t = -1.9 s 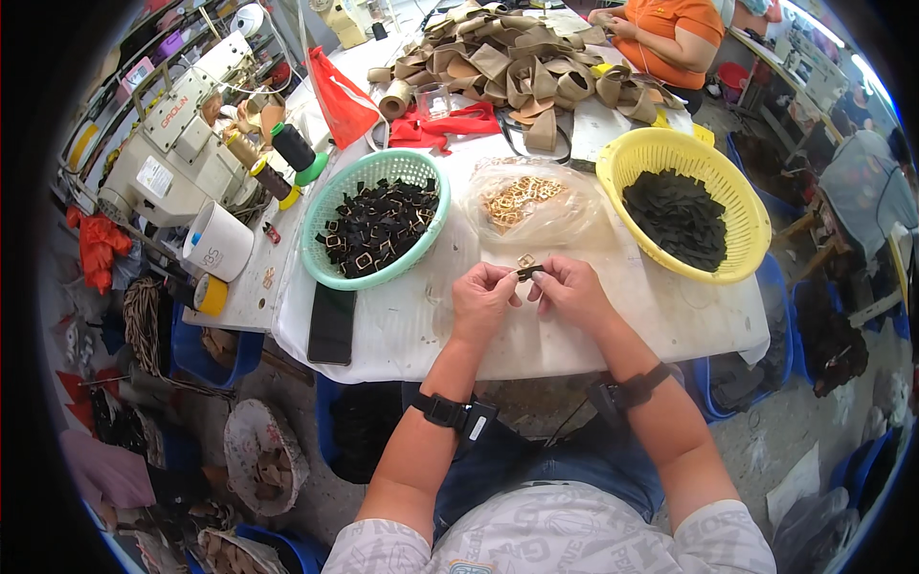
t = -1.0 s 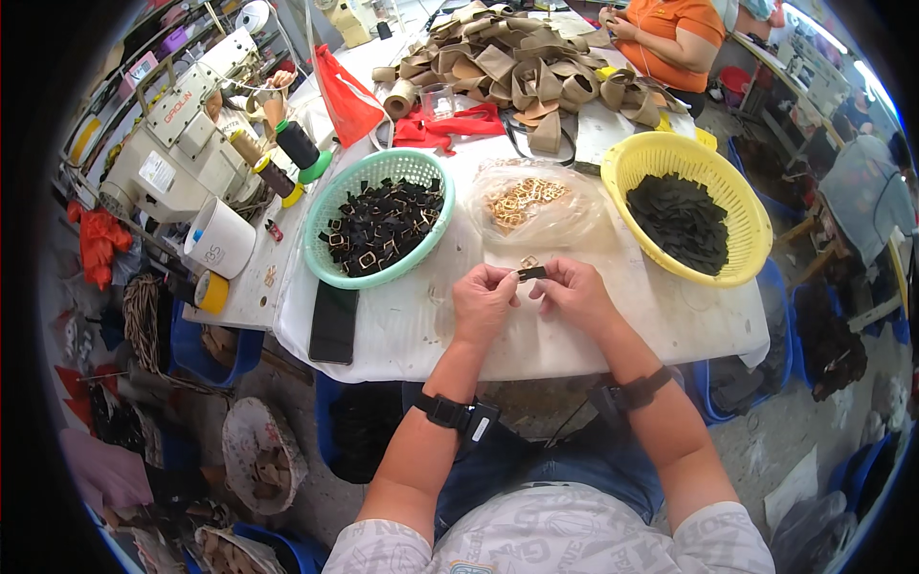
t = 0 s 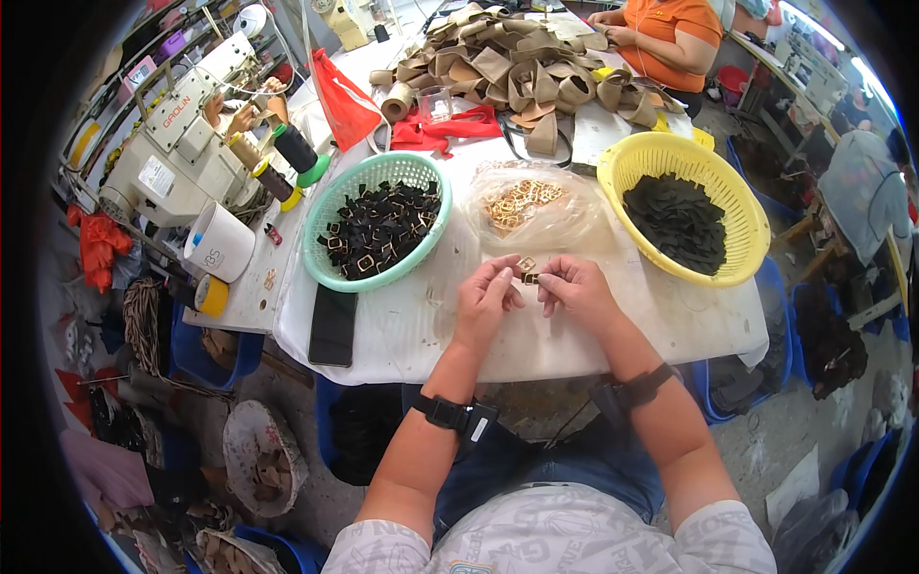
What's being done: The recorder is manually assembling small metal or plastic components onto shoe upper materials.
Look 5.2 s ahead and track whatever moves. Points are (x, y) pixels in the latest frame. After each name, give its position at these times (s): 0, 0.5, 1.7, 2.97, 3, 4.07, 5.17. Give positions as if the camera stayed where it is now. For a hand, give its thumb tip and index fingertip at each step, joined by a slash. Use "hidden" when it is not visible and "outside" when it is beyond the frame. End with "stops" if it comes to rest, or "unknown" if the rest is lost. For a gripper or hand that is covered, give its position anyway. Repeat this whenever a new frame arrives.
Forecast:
left hand: (508, 270)/(520, 267) (522, 282)/(524, 279) (524, 287)/(524, 285) (528, 289)/(531, 281) (528, 289)/(531, 282) (533, 292)/(532, 290) (531, 300)/(532, 301)
right hand: (542, 276)/(539, 282) (551, 265)/(543, 272) (542, 276)/(540, 282) (542, 278)/(540, 280) (541, 278)/(540, 279) (538, 293)/(542, 283) (529, 303)/(539, 296)

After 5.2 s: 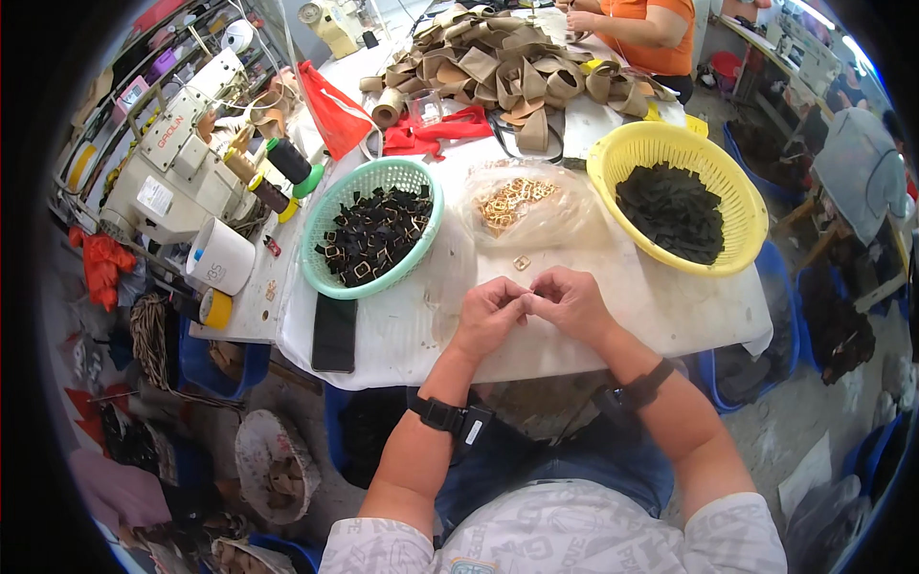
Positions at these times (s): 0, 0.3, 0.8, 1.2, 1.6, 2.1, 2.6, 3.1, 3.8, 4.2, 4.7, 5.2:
short black strap: hidden hidden (526, 283) (532, 286) (530, 288) (526, 288) (340, 224) hidden hidden hidden hidden hidden
left hand: (528, 299)/(529, 300) (530, 299)/(530, 301) (523, 287)/(526, 287) (525, 291)/(526, 291) (524, 290)/(525, 290) (514, 288)/(512, 283) (347, 227)/(343, 223) (517, 262)/(513, 257) (513, 255)/(516, 252) stops
right hand: (526, 301)/(536, 294) (531, 296)/(538, 289) (537, 285)/(530, 278) (537, 273)/(536, 283) (534, 278)/(538, 286) (536, 281)/(542, 292) (528, 274)/(537, 286) (550, 264)/(556, 272) (674, 234)/(674, 227) (675, 236)/(673, 230) (691, 229)/(682, 226) (702, 176)/(706, 170)

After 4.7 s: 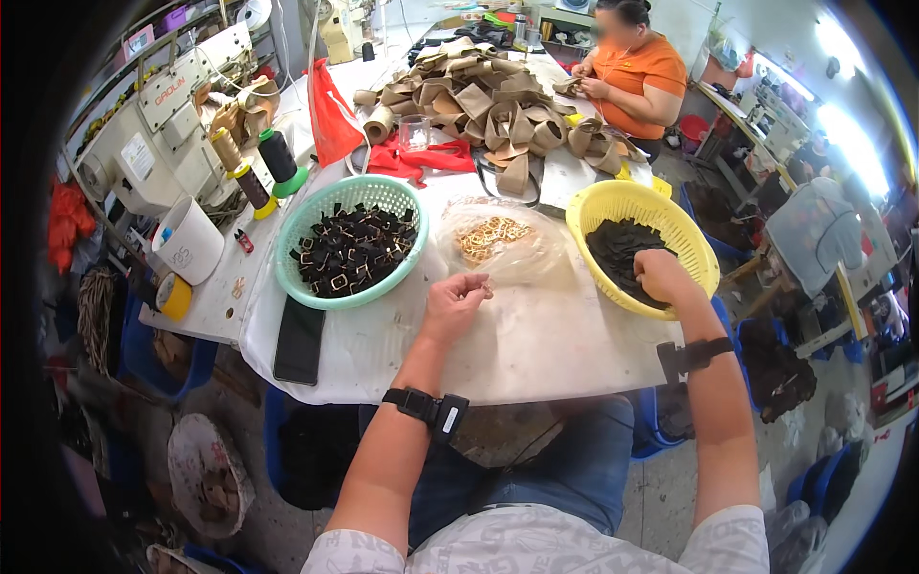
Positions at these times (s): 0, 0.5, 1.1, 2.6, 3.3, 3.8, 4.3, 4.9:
short black strap: hidden (665, 233) (509, 318) (499, 318) (500, 319) (499, 327) (524, 290) (511, 298)
left hand: (481, 289)/(487, 279) (483, 291)/(492, 284) (484, 295)/(490, 286) (492, 304)/(494, 309) (486, 286)/(490, 289) (485, 285)/(489, 288) (487, 288)/(491, 292) (493, 291)/(494, 295)
right hand: (649, 279)/(640, 275) (666, 233)/(669, 228) (523, 306)/(522, 301) (508, 302)/(502, 300) (514, 313)/(515, 306) (505, 332)/(507, 324) (521, 300)/(518, 286) (516, 299)/(522, 298)

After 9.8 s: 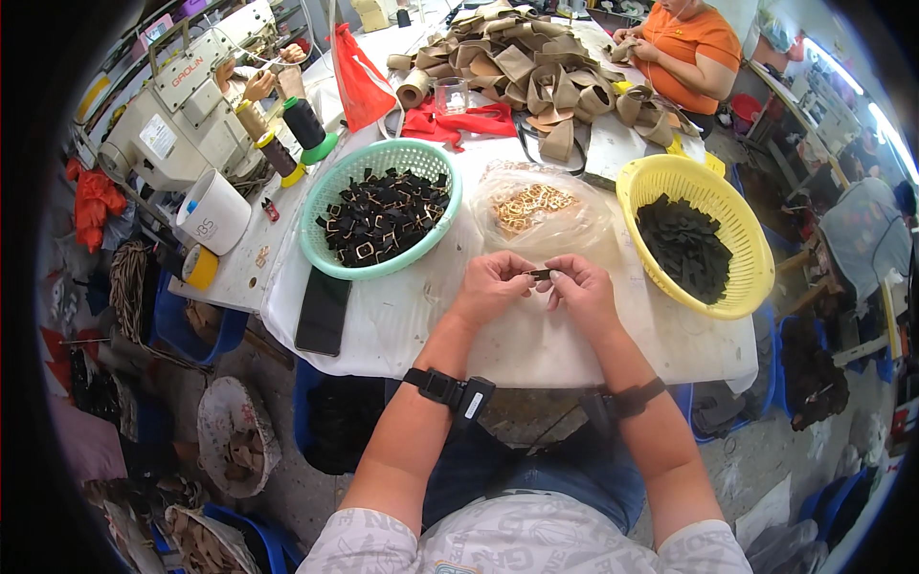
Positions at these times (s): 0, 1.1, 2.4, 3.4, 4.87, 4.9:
right hand: (554, 273)/(546, 266) (554, 272)/(545, 267) (556, 266)/(549, 265) (544, 283)/(540, 281) stops

